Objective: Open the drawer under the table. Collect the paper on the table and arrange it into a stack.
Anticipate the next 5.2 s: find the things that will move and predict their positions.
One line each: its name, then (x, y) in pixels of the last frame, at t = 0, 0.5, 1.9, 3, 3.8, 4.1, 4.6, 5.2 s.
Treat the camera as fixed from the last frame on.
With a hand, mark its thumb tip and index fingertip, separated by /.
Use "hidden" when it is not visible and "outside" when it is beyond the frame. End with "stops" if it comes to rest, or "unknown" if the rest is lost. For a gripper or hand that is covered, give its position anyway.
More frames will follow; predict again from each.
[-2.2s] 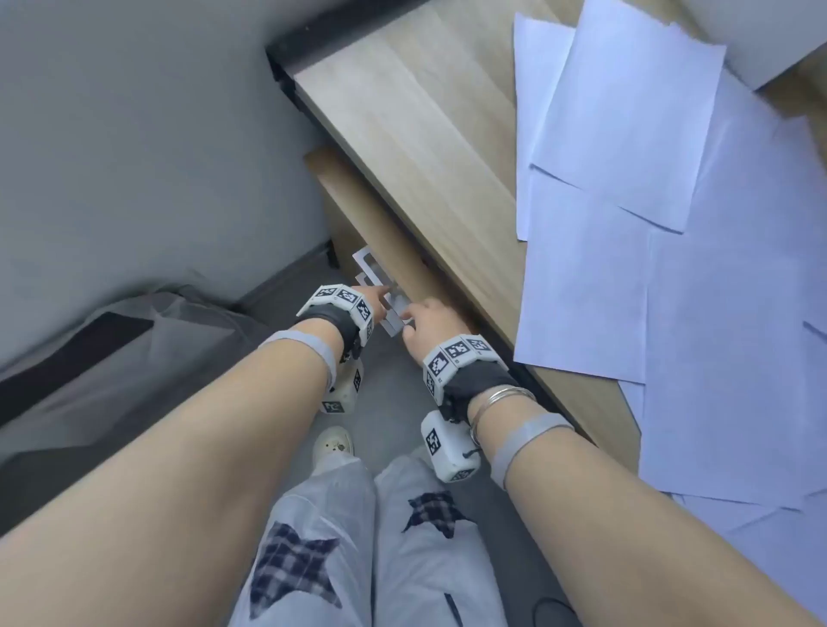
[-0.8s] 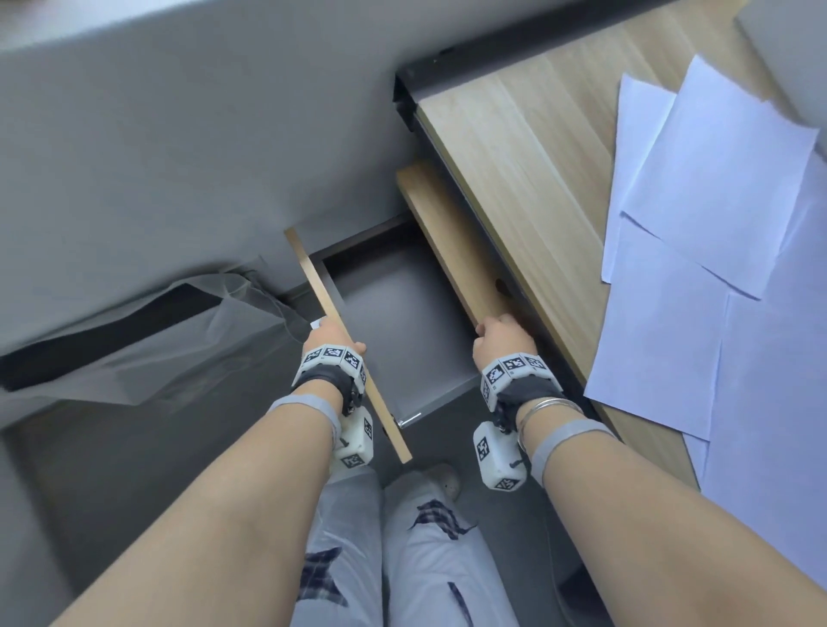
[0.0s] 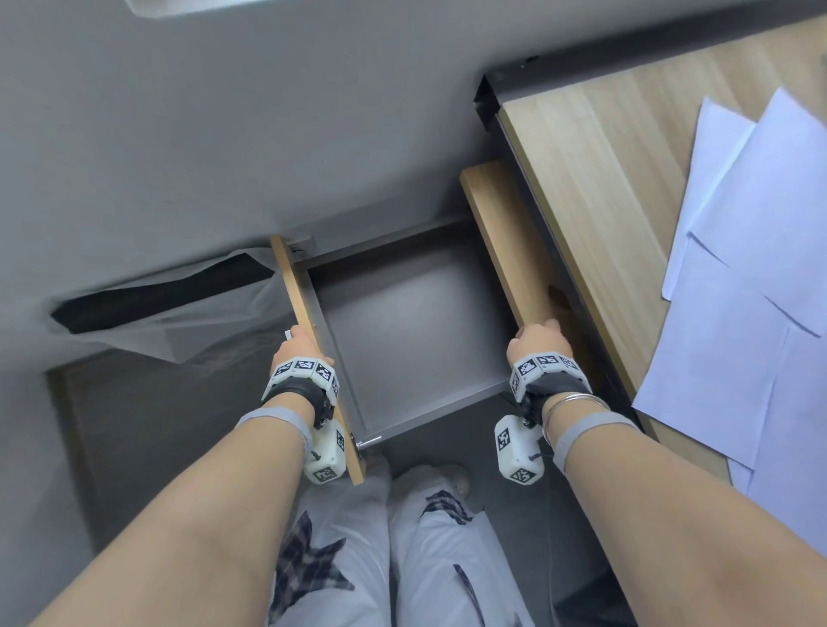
stack of white paper: (799, 440) (799, 440) (799, 440) (759, 379) (787, 362) (804, 368) (809, 356) (794, 327)
white paper sheet: (769, 209) (769, 209) (784, 207) (807, 222) outside outside outside hidden
white paper sheet: (706, 168) (706, 168) (706, 168) (706, 168) (706, 168) (766, 215) (786, 214) hidden
left hand: (324, 362)/(302, 345) (324, 346)/(315, 339) (780, 314)/(776, 285) (793, 250)/(773, 254) (814, 253)/outside (756, 261)/(778, 203) (792, 230)/outside (790, 265)/(760, 244)
right hand: (527, 346)/(526, 347) (521, 339)/(513, 338) outside outside outside outside outside outside

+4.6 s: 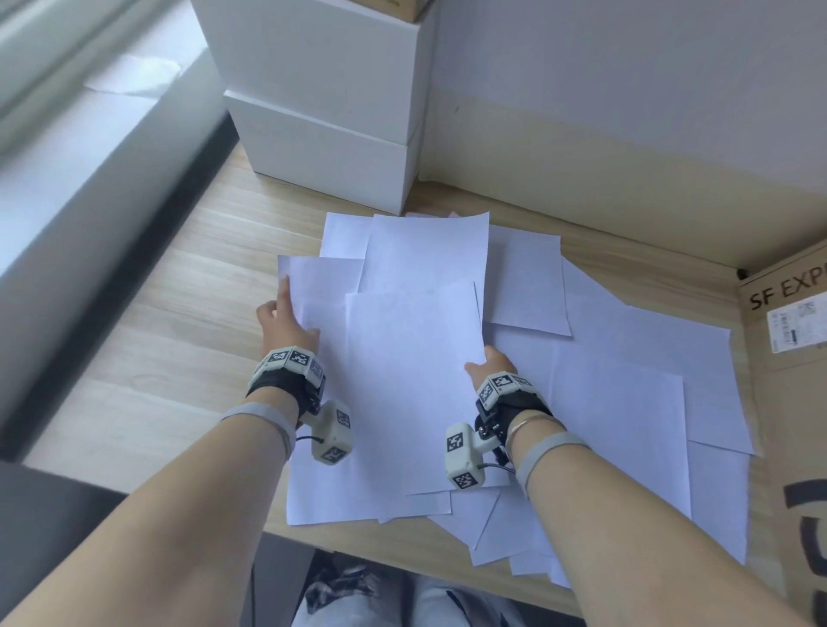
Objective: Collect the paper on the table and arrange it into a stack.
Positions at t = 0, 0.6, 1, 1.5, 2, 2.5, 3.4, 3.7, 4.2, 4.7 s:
stack of white paper: (398, 385) (376, 375) (373, 377) (376, 371) (377, 380) (365, 378) (369, 383) (382, 380) (353, 364) (347, 288)
white paper sheet: (523, 282) (523, 282) (505, 276) (513, 291) (490, 342) (457, 352) (483, 329) (397, 371) hidden hidden
left hand: (310, 328)/(283, 278) (334, 345)/(318, 336) (329, 344)/(316, 337) (329, 340)/(312, 341) (327, 349)/(321, 351) (333, 350)/(311, 350) (322, 360)/(305, 359) (333, 351)/(311, 360) (302, 358)/(283, 357) (290, 307)/(283, 298)
right hand: (471, 364)/(476, 356) (447, 347)/(443, 360) (488, 327)/(474, 302) (474, 331)/(461, 332) (516, 343)/(529, 320) (489, 350)/(483, 346) (557, 320)/(553, 310) (468, 352)/(466, 344) (460, 336)/(462, 356) (400, 299)/(418, 300)

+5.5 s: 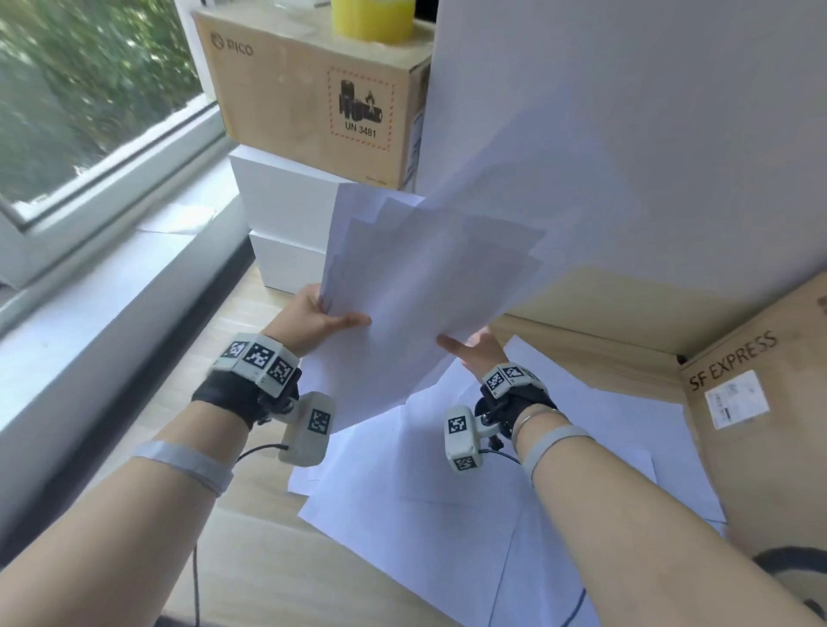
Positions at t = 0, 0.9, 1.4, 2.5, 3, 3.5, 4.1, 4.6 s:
stack of white paper: (413, 291) (455, 345) (467, 299) (445, 340) (448, 343) (453, 342) (443, 349) (453, 329)
left hand: (365, 321)/(364, 314) (419, 355)/(413, 329) (403, 335)/(406, 327) (419, 343)/(408, 339) (420, 345)/(410, 328) (416, 342)/(409, 336) (420, 357)/(409, 345) (423, 338)/(416, 338)
right hand: (433, 335)/(466, 336) (498, 359)/(514, 354) (501, 326)/(526, 333) (477, 349)/(488, 342) (522, 284)/(518, 298) (539, 294)/(527, 303) (478, 352)/(492, 318) (500, 347)/(499, 346)

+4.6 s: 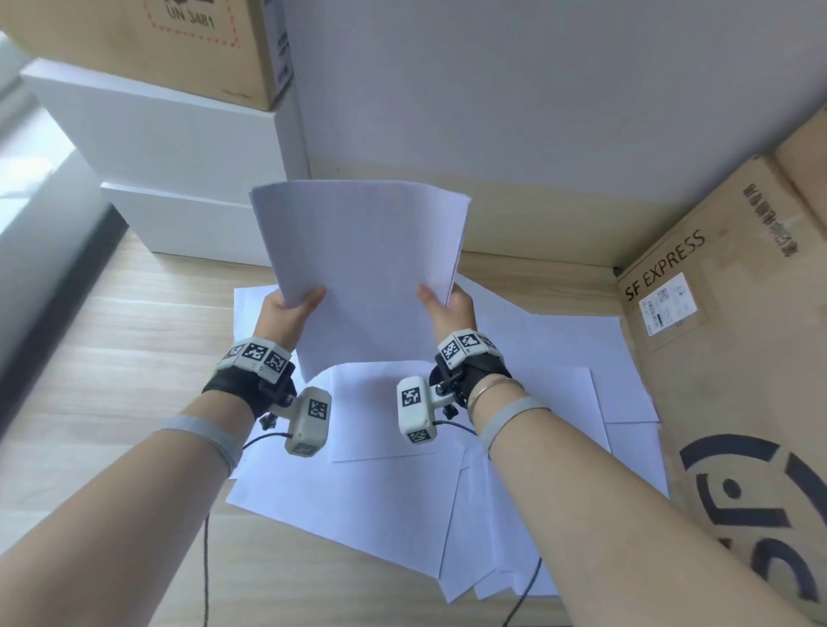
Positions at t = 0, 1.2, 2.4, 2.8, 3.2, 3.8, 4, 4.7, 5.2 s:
stack of white paper: (364, 274) (432, 380) (427, 362) (431, 358) (442, 367) (438, 386) (433, 386) (422, 393) (428, 402)
bunch of white sheets: (575, 349) (575, 349) (552, 375) (557, 354) (584, 411) (577, 455) (580, 448) (609, 398) (459, 401)
left hand: (329, 290)/(322, 291) (394, 374)/(393, 377) (392, 361)/(392, 360) (396, 355)/(397, 356) (406, 363)/(407, 363) (403, 381)/(403, 382) (397, 380)/(397, 383) (386, 390)/(385, 390) (390, 376)/(370, 382)
right hand: (420, 288)/(422, 286) (564, 462)/(607, 434) (552, 336)/(542, 321) (579, 325)/(566, 313) (618, 410)/(623, 406) (630, 465)/(644, 471) (636, 454)/(641, 452) (659, 415)/(660, 403) (509, 391)/(504, 382)

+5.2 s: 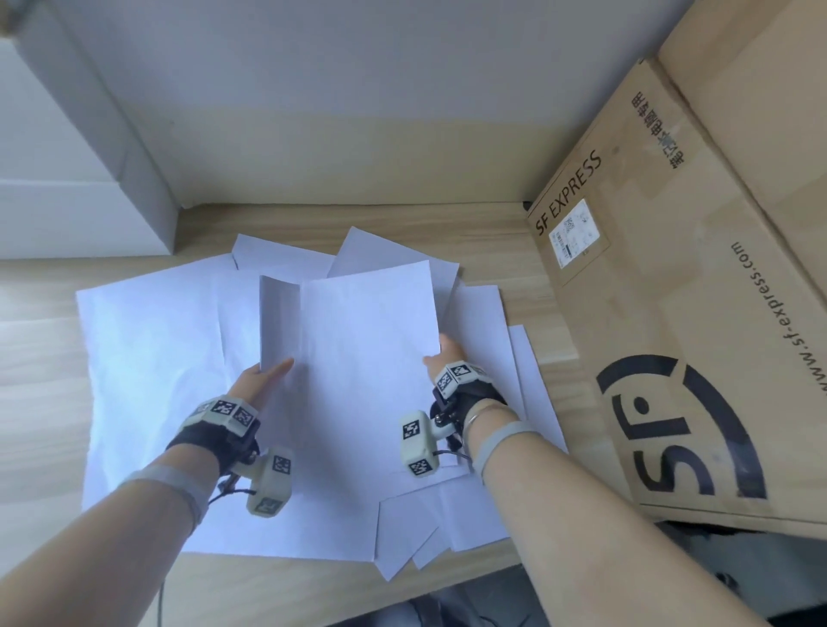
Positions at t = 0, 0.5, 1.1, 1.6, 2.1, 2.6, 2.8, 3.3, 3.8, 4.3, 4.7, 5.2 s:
stack of white paper: (342, 381) (327, 368) (305, 377) (320, 388) (326, 395) (326, 400) (326, 399) (307, 399) (333, 398) (324, 387) stops
bunch of white sheets: (394, 255) (410, 283) (414, 325) (453, 374) (483, 413) (487, 403) (484, 385) (421, 370) (343, 389) hidden hidden hidden
bunch of white sheets: hidden hidden hidden hidden hidden hidden hidden hidden (457, 335) (447, 350) (449, 352) (462, 388)
left hand: (292, 363)/(274, 372) (281, 372)/(277, 377) (260, 382)/(254, 384) (275, 387)/(271, 393) (285, 394)/(280, 401) (285, 400)/(283, 405) (283, 401)/(279, 405) (284, 403)/(282, 405) (287, 394)/(275, 400) (269, 396)/(265, 401) stops
right hand: (427, 353)/(422, 343) (421, 342)/(430, 327) (435, 341)/(447, 342) (505, 382)/(510, 380) (537, 423)/(524, 423) (541, 408)/(551, 405) (547, 397)/(544, 394) (480, 371)/(482, 366) (395, 390)/(405, 377) (467, 345)/(498, 326) (488, 358)/(506, 344) (520, 391)/(530, 373)

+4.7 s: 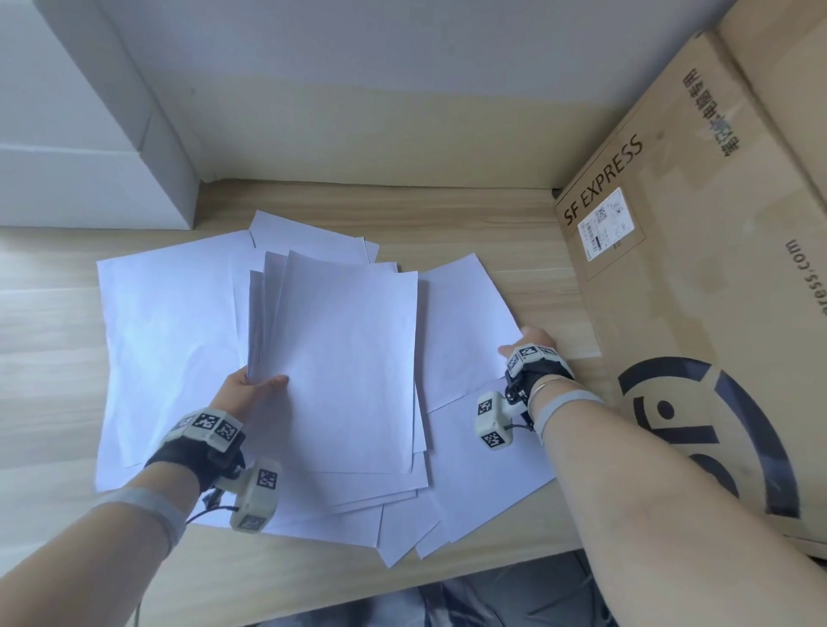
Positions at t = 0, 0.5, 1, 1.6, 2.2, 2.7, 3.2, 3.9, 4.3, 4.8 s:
stack of white paper: (339, 372) (337, 375) (337, 376) (334, 374) (335, 379) (335, 378) (333, 381) (348, 390) (337, 379) (287, 252)
bunch of white sheets: (465, 343) (476, 380) (457, 377) (469, 414) (462, 423) (483, 412) (512, 342) (360, 383) hidden hidden
left hand: (285, 378)/(280, 382) (285, 379)/(282, 383) (285, 383)/(280, 386) (287, 383)/(283, 386) (287, 384)/(284, 388) (285, 387)/(282, 389) (282, 392)/(279, 392) (280, 366)/(270, 376) (299, 386)/(295, 378) (242, 296)/(218, 272)
right hand: (505, 351)/(525, 337) (537, 387)/(549, 369) (453, 344)/(461, 295) (495, 369)/(509, 372) (484, 406)/(512, 373) (529, 373)/(534, 371) (586, 340)/(578, 340) (426, 350)/(445, 336) (388, 346)/(416, 351) (371, 261)/(400, 254)

